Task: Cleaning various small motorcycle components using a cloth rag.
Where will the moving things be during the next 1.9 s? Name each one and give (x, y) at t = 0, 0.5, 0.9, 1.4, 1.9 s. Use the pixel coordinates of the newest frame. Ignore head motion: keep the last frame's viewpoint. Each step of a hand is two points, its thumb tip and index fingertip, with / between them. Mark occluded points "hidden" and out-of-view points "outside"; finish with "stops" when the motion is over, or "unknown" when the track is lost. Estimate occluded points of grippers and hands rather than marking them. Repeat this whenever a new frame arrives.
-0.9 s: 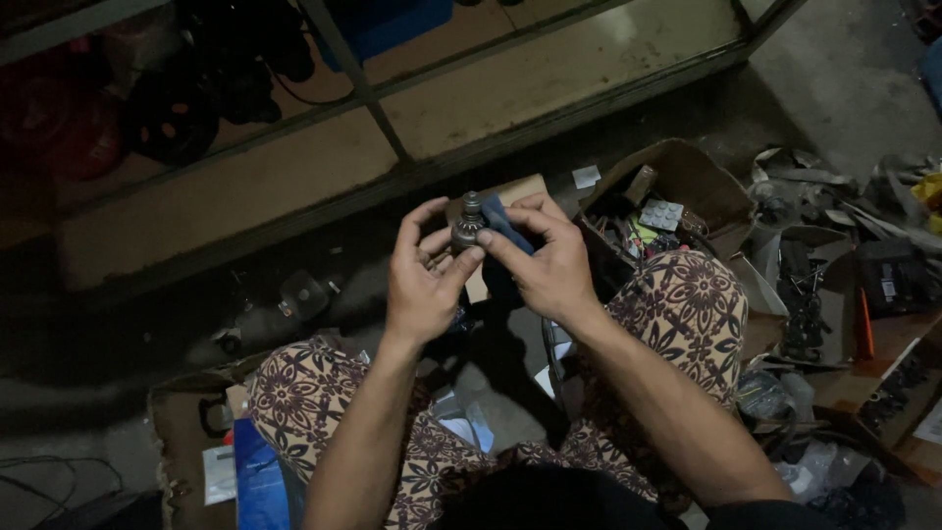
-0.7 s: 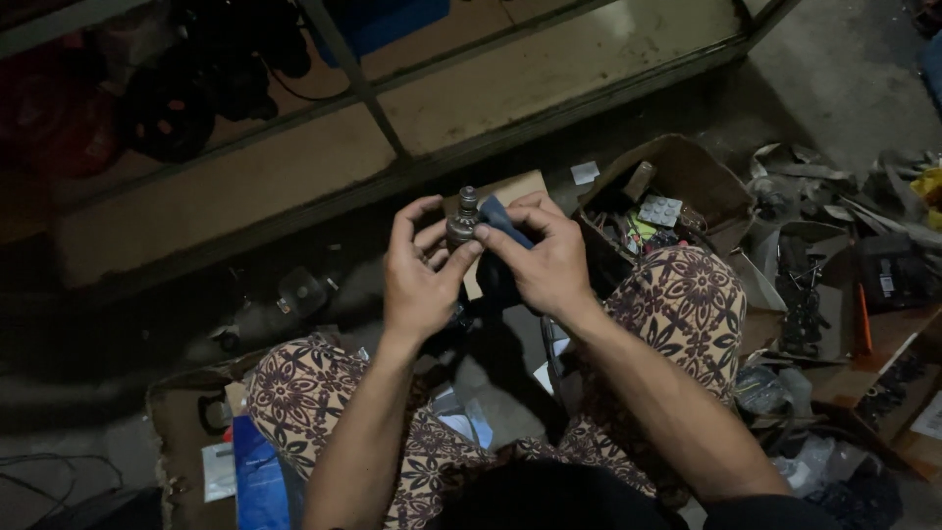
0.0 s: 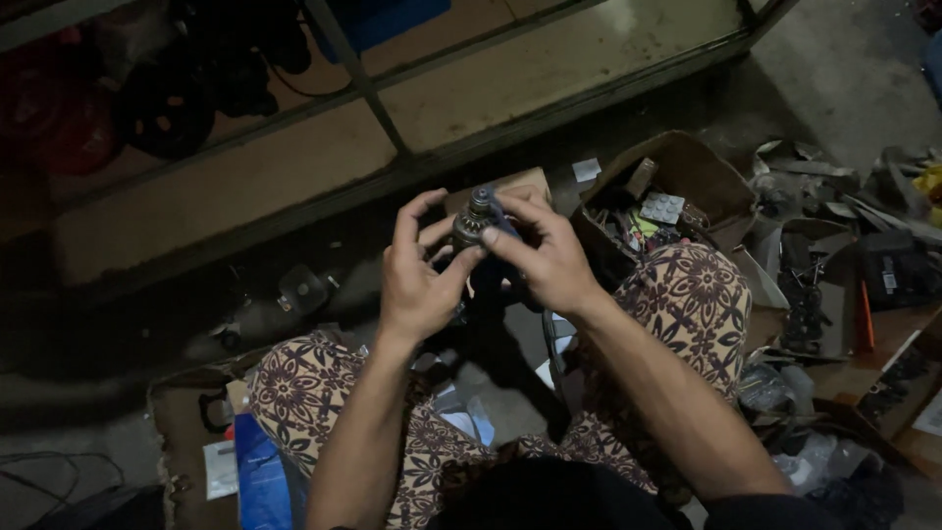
small metal starter pinion gear: (473, 222) (473, 223) (471, 229) (465, 219) (442, 210)
blue cloth rag: (503, 233) (511, 235) (503, 290) (492, 228) (491, 228)
left hand: (478, 248)/(443, 193) (478, 251)/(445, 197) (473, 262)/(461, 224) (473, 241)/(454, 208) (453, 232)/(428, 202)
right hand: (493, 231)/(486, 200) (506, 213)/(498, 210) (495, 238)/(478, 213) (487, 230)/(480, 213) (495, 236)/(496, 207)

